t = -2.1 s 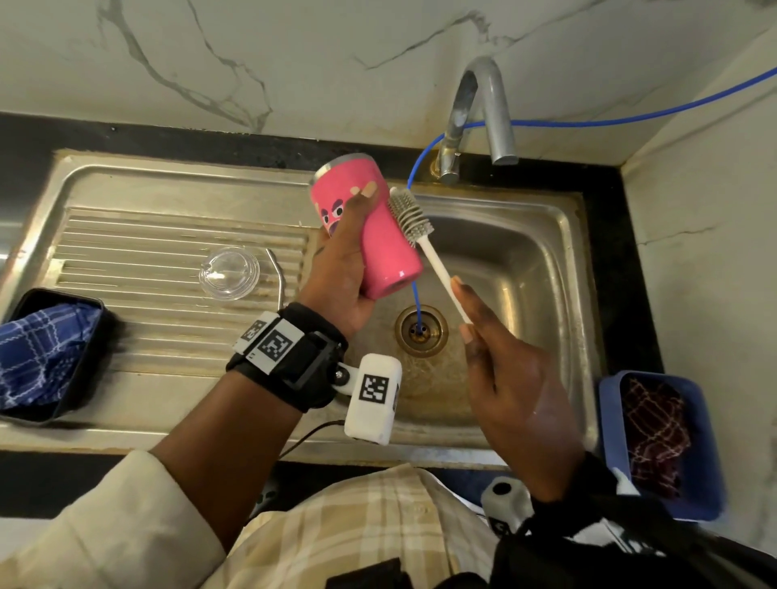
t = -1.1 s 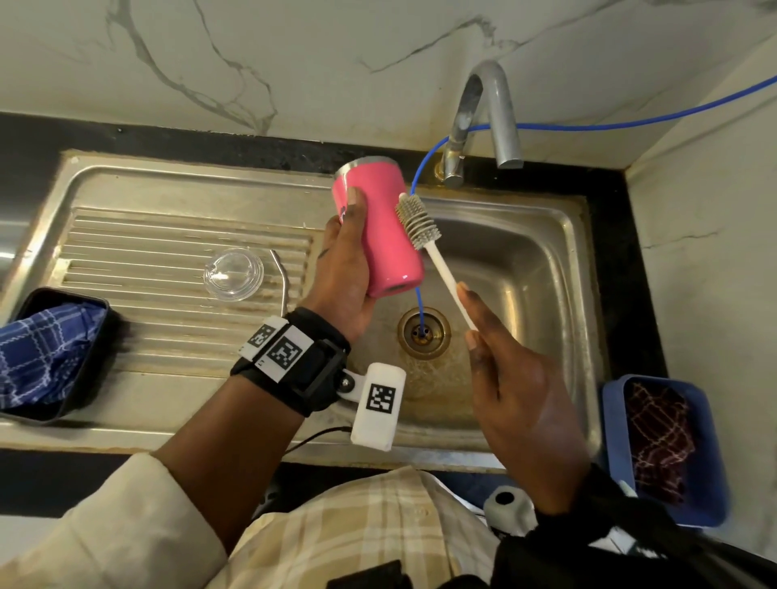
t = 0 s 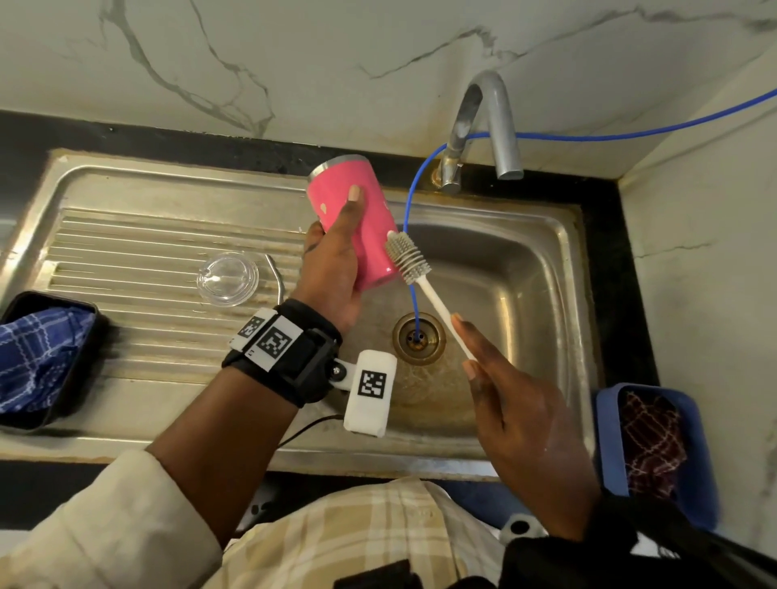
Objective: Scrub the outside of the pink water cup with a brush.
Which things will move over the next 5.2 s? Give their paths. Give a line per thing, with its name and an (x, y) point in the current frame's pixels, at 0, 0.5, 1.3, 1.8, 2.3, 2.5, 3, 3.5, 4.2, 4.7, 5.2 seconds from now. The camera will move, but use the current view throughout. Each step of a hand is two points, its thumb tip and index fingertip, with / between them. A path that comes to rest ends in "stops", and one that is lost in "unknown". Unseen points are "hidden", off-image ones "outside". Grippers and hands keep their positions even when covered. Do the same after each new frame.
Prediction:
pink bear-print cup: (354, 221) (357, 225) (353, 221) (362, 221) (360, 217) (369, 232) (372, 222) (371, 222) (370, 226) (371, 228) (383, 236)
white bottle brush: (441, 308) (440, 307) (438, 312) (442, 308) (445, 302) (442, 291) (438, 277) (441, 292) (439, 304) (439, 295) (443, 285)
left hand: (362, 196)/(354, 213) (365, 202)/(362, 216) (354, 196)/(357, 212) (353, 198)/(364, 211) (349, 195)/(364, 206) (391, 201)/(366, 215) (381, 193)/(371, 214) (369, 195)/(371, 213) (363, 203)/(369, 215) (364, 206)/(371, 214) (368, 210)/(357, 199)
right hand: (475, 371)/(465, 315) (473, 366)/(465, 311) (471, 374)/(465, 320) (475, 371)/(471, 317) (478, 368)/(472, 313) (473, 359)/(468, 303) (470, 350)/(468, 291) (472, 360)/(467, 305) (471, 369)/(465, 313) (471, 360)/(466, 303) (471, 353)/(467, 296)

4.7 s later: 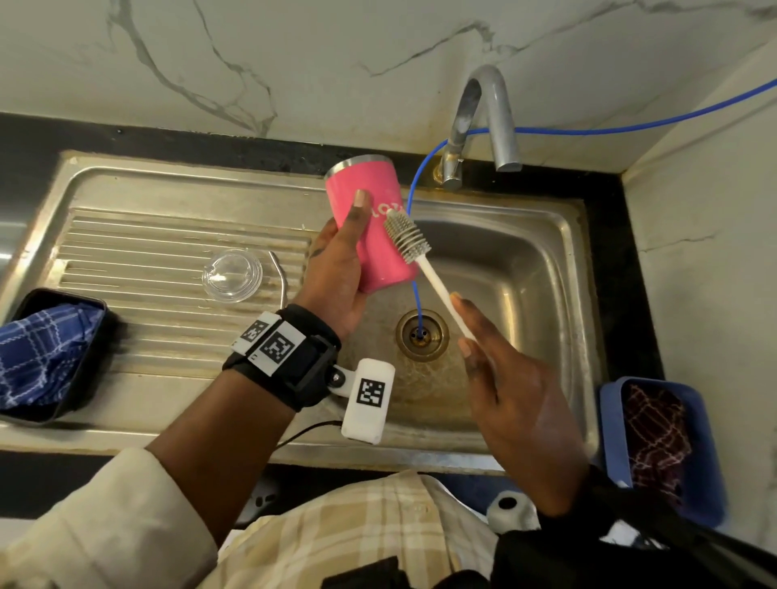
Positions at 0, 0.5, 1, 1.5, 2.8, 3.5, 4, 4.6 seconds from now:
pink bear-print cup: (371, 222) (383, 231) (365, 224) (361, 219) (368, 220) (351, 218) (360, 219) (367, 220)
white bottle brush: (438, 287) (442, 277) (435, 286) (437, 285) (440, 278) (437, 300) (436, 292) (439, 270)
left hand: (364, 201)/(372, 210) (367, 204)/(358, 194) (380, 202)/(357, 222) (363, 193)/(355, 215) (373, 194)/(373, 211) (352, 186)/(359, 203) (358, 191)/(369, 205) (373, 199)/(379, 209)

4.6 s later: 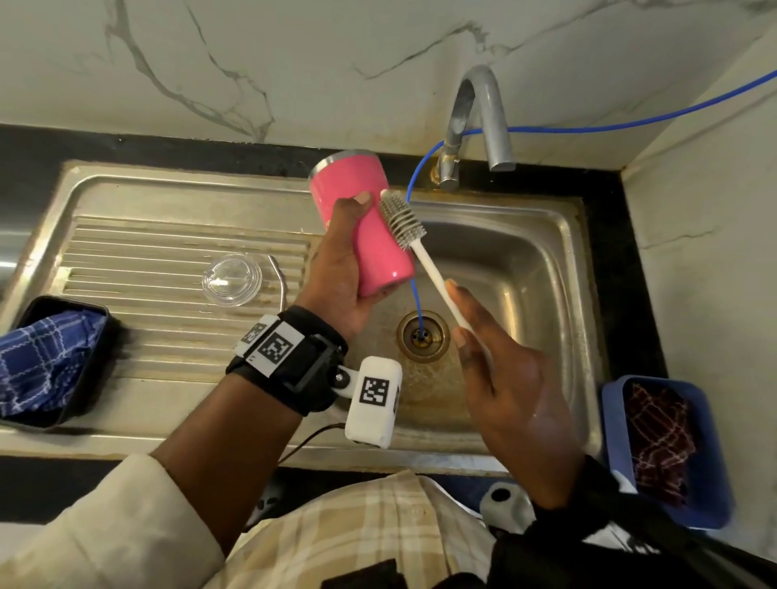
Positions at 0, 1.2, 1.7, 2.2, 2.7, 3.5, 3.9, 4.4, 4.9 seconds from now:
pink bear-print cup: (362, 222) (345, 214) (371, 225) (362, 225) (366, 220) (379, 229) (371, 220) (383, 213) (365, 195)
white bottle brush: (433, 271) (430, 293) (432, 280) (420, 273) (426, 268) (433, 275) (434, 277) (452, 271) (452, 276)
left hand: (367, 201)/(375, 212) (344, 179)/(356, 204) (358, 196)/(385, 213) (339, 191)/(377, 206) (359, 193)/(382, 210) (357, 201)/(388, 211) (347, 195)/(384, 202) (358, 190)/(395, 195) (337, 171)/(381, 175)
right hand: (467, 338)/(464, 282) (464, 354)/(458, 298) (465, 345)/(462, 289) (456, 337)/(451, 283) (461, 336)/(459, 279) (465, 342)/(462, 287) (469, 345)/(467, 288) (481, 338)/(484, 282) (480, 347)/(476, 293)

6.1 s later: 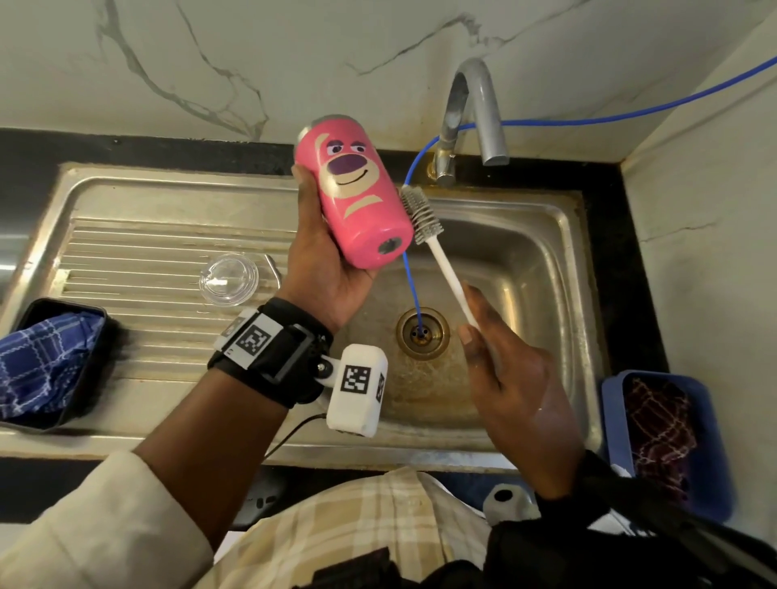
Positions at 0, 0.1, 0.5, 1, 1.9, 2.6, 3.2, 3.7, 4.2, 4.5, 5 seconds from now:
pink bear-print cup: (354, 192) (343, 192) (364, 202) (420, 231) (413, 262) (448, 257) (436, 243) (430, 242) (444, 250) (440, 243) (429, 236)
white bottle brush: (448, 270) (449, 292) (549, 227) (513, 178) (513, 273) (535, 269) (531, 291) (523, 283) (522, 279) (519, 290) (511, 281)
left hand: (301, 170)/(363, 169) (291, 169)/(352, 169) (357, 187)/(361, 190) (415, 233)/(410, 217) (440, 301)/(409, 237) (470, 295)/(455, 221) (467, 279)/(433, 224) (461, 280)/(431, 222) (472, 290)/(450, 228) (467, 283)/(441, 223) (462, 275)/(427, 223)
right hand: (472, 334)/(470, 281) (468, 350)/(469, 297) (516, 287)/(521, 278) (442, 244)/(473, 224) (552, 337)/(547, 272) (562, 334)/(557, 275) (568, 357)/(557, 295) (554, 346)/(547, 286) (554, 340)/(547, 279) (555, 358)/(549, 295) (542, 339)/(534, 280)

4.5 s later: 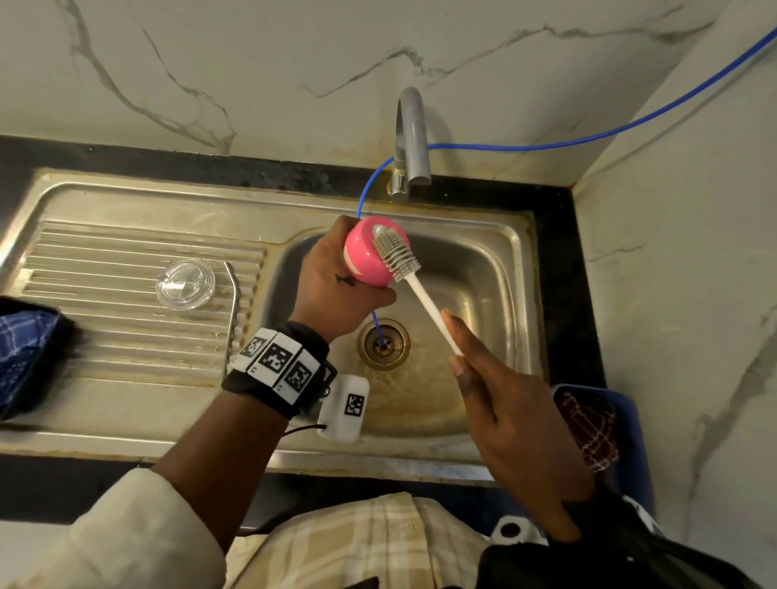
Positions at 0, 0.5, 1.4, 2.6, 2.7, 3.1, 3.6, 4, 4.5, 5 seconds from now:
pink bear-print cup: (373, 255) (362, 248) (356, 272) (358, 277) (354, 270) (353, 265) (344, 250) (349, 264) (346, 264) (353, 260)
white bottle brush: (426, 301) (421, 292) (416, 290) (414, 286) (412, 289) (420, 287) (413, 296) (418, 292) (430, 283) (424, 284)
left hand: (397, 294)/(375, 237) (390, 286)/(363, 236) (378, 302)/(357, 251) (388, 288)/(349, 251) (390, 284)/(344, 247) (387, 286)/(340, 245) (370, 288)/(340, 234) (374, 301)/(359, 245) (366, 295)/(366, 237) (367, 293)/(354, 238)
right hand: (458, 366)/(452, 306) (448, 348)/(441, 292) (443, 342)/(435, 287) (436, 345)/(432, 288) (435, 348)/(430, 291) (440, 345)/(435, 289) (441, 358)/(433, 300) (444, 353)/(438, 295) (455, 339)/(450, 281) (451, 347)/(443, 286)

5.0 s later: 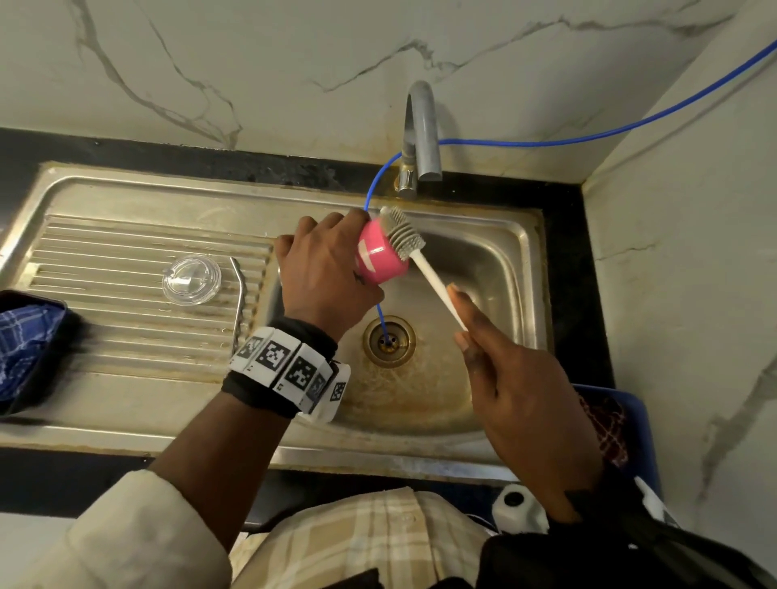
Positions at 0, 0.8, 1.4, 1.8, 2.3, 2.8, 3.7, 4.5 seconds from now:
pink bear-print cup: (361, 256) (372, 260) (387, 272) (390, 263) (375, 252) (350, 256) (356, 267) (364, 245)
white bottle brush: (435, 282) (439, 290) (445, 273) (444, 266) (447, 277) (448, 297) (429, 281) (419, 277)
left hand: (375, 289)/(362, 234) (409, 291)/(369, 247) (422, 295)/(380, 249) (423, 300)/(382, 243) (400, 290)/(374, 229) (380, 286)/(375, 236) (381, 299)/(369, 244) (399, 274)/(366, 232)
right hand: (462, 345)/(454, 284) (466, 354)/(462, 289) (470, 332)/(468, 273) (467, 325)/(466, 268) (469, 338)/(466, 282) (472, 357)/(467, 300) (455, 337)/(452, 280) (447, 338)/(442, 278)

